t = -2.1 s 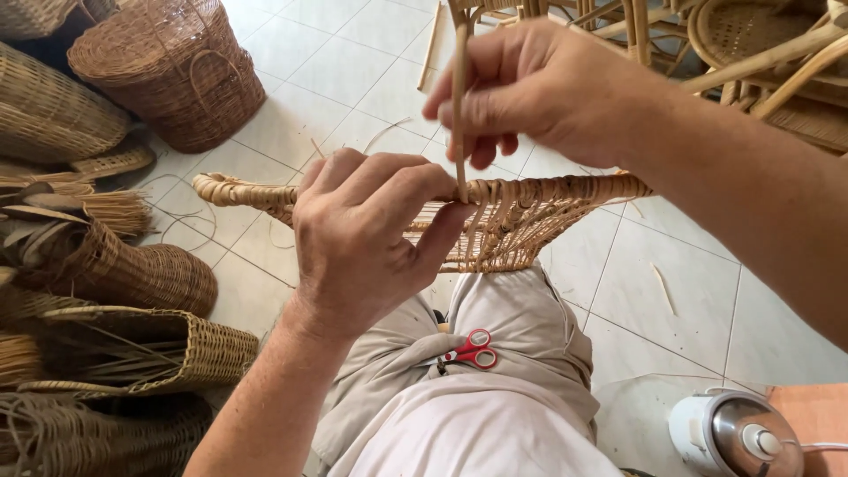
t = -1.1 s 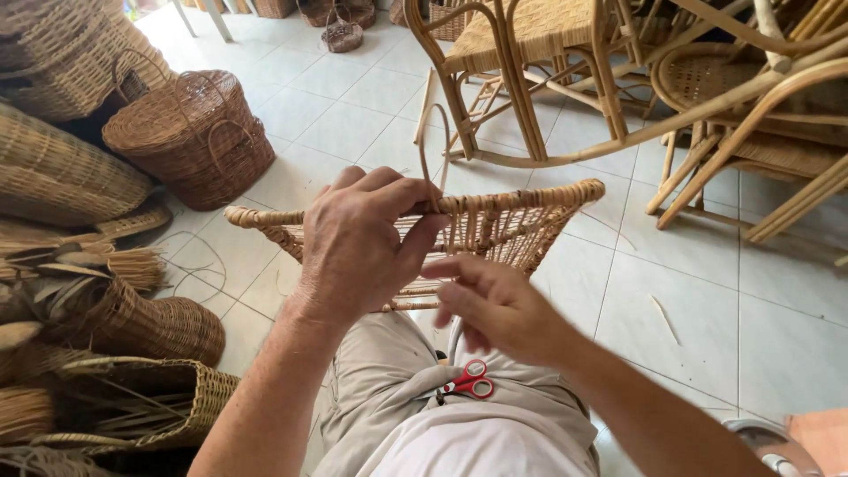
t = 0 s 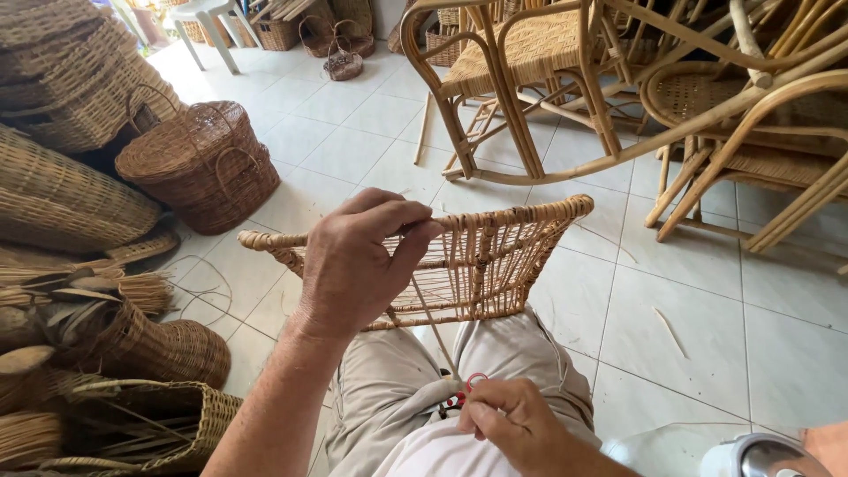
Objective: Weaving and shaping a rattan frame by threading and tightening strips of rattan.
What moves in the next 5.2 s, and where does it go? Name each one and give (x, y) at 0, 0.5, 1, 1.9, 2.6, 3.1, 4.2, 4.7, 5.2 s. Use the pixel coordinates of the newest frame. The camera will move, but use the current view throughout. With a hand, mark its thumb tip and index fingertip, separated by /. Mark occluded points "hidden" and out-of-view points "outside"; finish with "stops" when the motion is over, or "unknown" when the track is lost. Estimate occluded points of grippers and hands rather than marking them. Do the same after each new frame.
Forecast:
woven rattan frame: (437, 272) (422, 280) (414, 279) (418, 263) (406, 258) (403, 245) (412, 243) (417, 248) (418, 249)
thin rattan strip: (437, 334) (381, 339) (431, 228) (399, 200) (378, 231) (376, 205) (393, 152) (386, 239) (383, 208)
left hand: (432, 227)/(426, 220) (424, 228)/(420, 211) (417, 227)/(413, 224) (384, 299)/(394, 286) (349, 306)/(369, 267) (371, 254)/(372, 220) (369, 156)/(360, 155) (389, 186)/(388, 153) (352, 209)/(409, 126)
right hand: (478, 415)/(469, 435) (432, 237)/(439, 219) (441, 233)/(438, 226) (449, 224)/(448, 220) (430, 186)/(413, 174) (437, 161)/(417, 138) (429, 163)/(420, 154) (428, 167)/(425, 159) (429, 166)/(415, 155)

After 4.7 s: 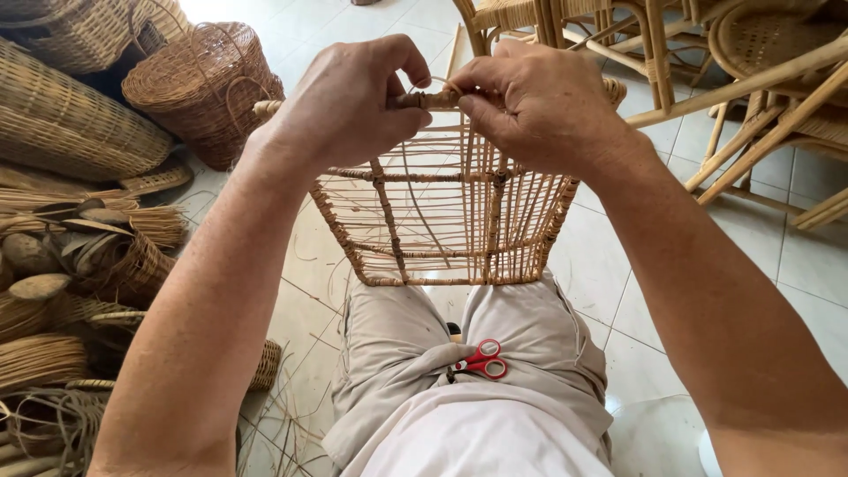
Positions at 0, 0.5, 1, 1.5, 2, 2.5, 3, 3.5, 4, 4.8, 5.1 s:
woven rattan frame: (441, 192) (443, 193) (439, 199) (447, 199) (456, 205) (456, 196) (449, 195) (464, 197) (452, 199) (462, 229) (434, 227)
thin rattan strip: (408, 179) (407, 144) (473, 173) (429, 115) (371, 127) (361, 117) (435, 139) (390, 136) (385, 161) (533, 92) (503, 9)
left hand: (415, 118)/(417, 78) (373, 143)/(443, 46) (436, 142)/(431, 99) (405, 129)/(411, 119) (401, 160)/(442, 169) (373, 148)/(412, 165) (352, 164)/(390, 161) (401, 169)/(432, 181) (391, 203)/(422, 219) (500, 163)/(506, 191) (510, 36)/(514, 89)
right hand: (462, 97)/(459, 88) (463, 96)/(448, 82) (468, 93)/(442, 85) (457, 108)/(439, 99) (463, 106)/(452, 94) (468, 108)/(457, 96) (466, 116)/(459, 104) (458, 117)/(462, 113) (474, 150)/(460, 125) (461, 176)/(465, 165) (452, 172)/(475, 167)

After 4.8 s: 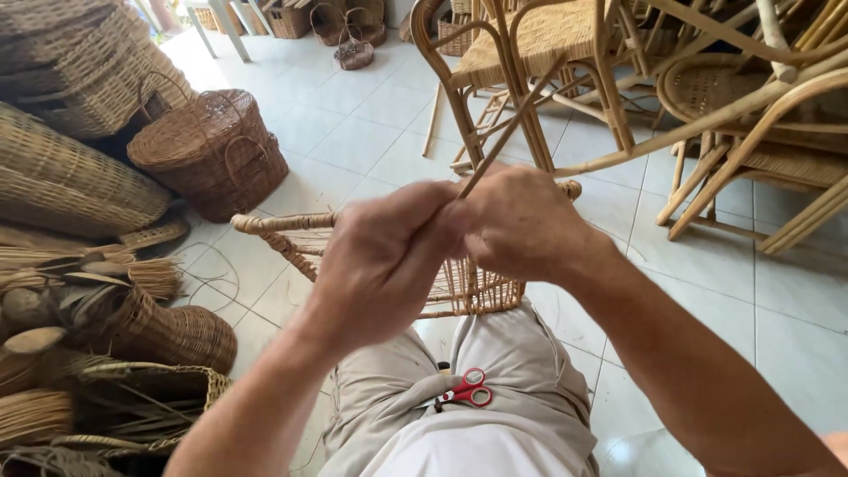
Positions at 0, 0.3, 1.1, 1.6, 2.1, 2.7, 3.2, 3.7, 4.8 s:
woven rattan frame: (444, 272) (418, 271) (452, 298) (435, 370) (439, 333) (426, 314) (428, 301) (427, 300) (430, 308)
thin rattan strip: (488, 159) (459, 96) (385, 210) (415, 371) (436, 330) (423, 317) (426, 324) (434, 329) (438, 335)
left hand: (464, 217)/(473, 240) (466, 116)/(475, 155) (436, 322)/(417, 330) (484, 452)/(463, 452) (475, 399)/(472, 393) (458, 371)/(452, 375) (456, 367)/(453, 370) (460, 372)/(458, 373) (463, 376)/(461, 378)
right hand: (440, 224)/(444, 214) (431, 221)/(452, 216) (435, 348)/(441, 325) (570, 323)/(547, 299) (528, 299)/(516, 267) (511, 336)/(524, 298) (511, 324)/(523, 286) (471, 391)/(480, 336) (472, 377)/(481, 343)

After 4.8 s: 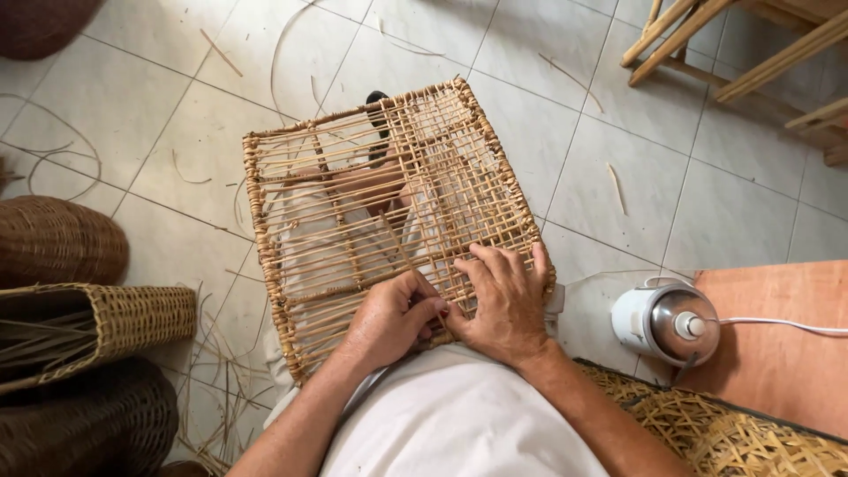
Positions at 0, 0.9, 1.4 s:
woven rattan frame: (391, 223) (392, 235) (396, 240)
right hand: (447, 302)/(458, 263) (446, 277)/(462, 262) (464, 276)/(464, 252)

